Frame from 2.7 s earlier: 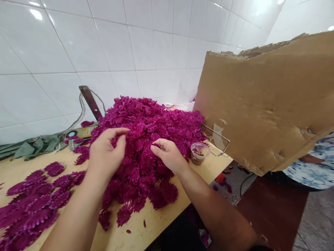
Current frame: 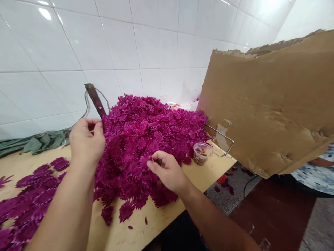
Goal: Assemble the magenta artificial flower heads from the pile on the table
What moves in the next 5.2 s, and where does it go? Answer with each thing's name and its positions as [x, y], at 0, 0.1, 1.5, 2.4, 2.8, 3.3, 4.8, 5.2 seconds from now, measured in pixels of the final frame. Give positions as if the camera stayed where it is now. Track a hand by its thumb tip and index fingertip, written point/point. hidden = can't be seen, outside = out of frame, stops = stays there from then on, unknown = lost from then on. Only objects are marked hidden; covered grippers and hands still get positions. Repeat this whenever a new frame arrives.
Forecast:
stack of magenta fabric petals: [146, 162] [148, 155] [156, 149] [158, 149] [154, 149] [143, 152] [151, 153] [143, 149]
left hand: [103, 124]/[106, 123] [107, 126]/[110, 120] [118, 128]/[122, 122] [104, 121]/[101, 118] [151, 149]/[151, 148] [129, 138]/[129, 141] [150, 154]/[151, 154] [139, 143]/[140, 147]
right hand: [146, 161]/[149, 162] [148, 157]/[151, 158] [155, 149]/[159, 150] [158, 150]/[162, 153] [152, 146]/[158, 155] [148, 153]/[155, 159] [148, 147]/[152, 160] [144, 147]/[151, 157]

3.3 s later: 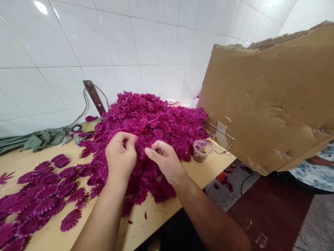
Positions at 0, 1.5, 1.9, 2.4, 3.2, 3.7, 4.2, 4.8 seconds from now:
stack of magenta fabric petals: [142, 150] [150, 151] [142, 147] [141, 138] [156, 143] [145, 149] [145, 152] [136, 151]
left hand: [128, 136]/[128, 139] [149, 153]/[150, 152] [138, 141]/[139, 145] [134, 132]/[136, 135] [93, 123]/[90, 114] [141, 148]/[145, 147] [144, 154]/[146, 152] [127, 144]/[131, 145]
right hand: [146, 151]/[154, 157] [146, 145]/[151, 158] [143, 145]/[150, 155] [142, 135]/[146, 143] [158, 142]/[161, 143] [143, 150]/[146, 150] [142, 147]/[145, 159] [137, 152]/[140, 158]

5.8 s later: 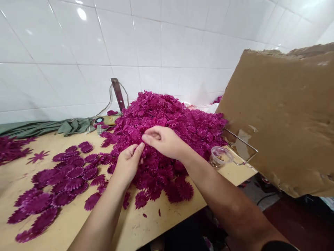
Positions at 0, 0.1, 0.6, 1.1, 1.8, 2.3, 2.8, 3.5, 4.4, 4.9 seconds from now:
stack of magenta fabric petals: [142, 144] [140, 148] [145, 148] [137, 152] [148, 148] [136, 145] hidden hidden hidden hidden
left hand: [148, 145]/[141, 158] [147, 144]/[140, 158] [153, 148]/[146, 158] [144, 152]/[141, 153] [148, 144]/[141, 160] [132, 146]/[139, 141] [107, 160]/[109, 155] [155, 165]/[158, 153] [110, 142]/[104, 144] [77, 159]/[78, 161]
right hand: [140, 138]/[142, 134] [136, 151]/[139, 150] [153, 136]/[154, 138] [164, 124]/[160, 121] [148, 145]/[153, 143] [175, 127]/[170, 122] [180, 145]/[178, 144] [146, 152]/[142, 151] [182, 141]/[181, 136] [192, 140]/[186, 129]

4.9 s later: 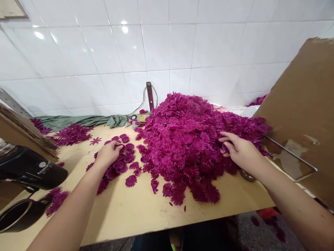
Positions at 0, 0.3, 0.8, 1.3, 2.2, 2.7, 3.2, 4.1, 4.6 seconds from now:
small stack of magenta flower layers: hidden hidden hidden hidden [197, 155] [188, 152] [187, 158] [186, 164] hidden
handful of loose magenta petals: hidden hidden hidden hidden hidden hidden [200, 144] [182, 90] [205, 76]
left hand: [121, 145]/[122, 147] [116, 147]/[115, 145] unknown
right hand: [223, 143]/[217, 132] [218, 138]/[212, 125] [221, 121]/[212, 123] [215, 123]/[211, 123] [198, 157]/[199, 149] [202, 136]/[198, 137] [188, 189]/[190, 143] [179, 100]/[180, 90] [186, 81]/[196, 83]

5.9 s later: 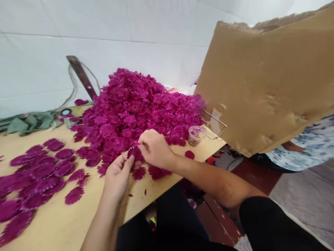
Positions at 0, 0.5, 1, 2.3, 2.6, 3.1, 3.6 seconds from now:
small stack of magenta flower layers: [135, 154] [119, 155] [129, 151] [141, 159] [149, 145] [150, 142] [152, 144]
left hand: [140, 155]/[134, 162] [123, 155]/[123, 166] [124, 157]/[125, 153] [108, 133]/[111, 131] [127, 142]/[129, 133] [149, 145]/[154, 140] [139, 136]/[140, 136]
right hand: [137, 145]/[137, 149] [128, 141]/[125, 130] [132, 149]/[124, 150] [139, 156]/[138, 158] [146, 143]/[144, 144] [150, 142]/[144, 141] [150, 142]/[146, 138]

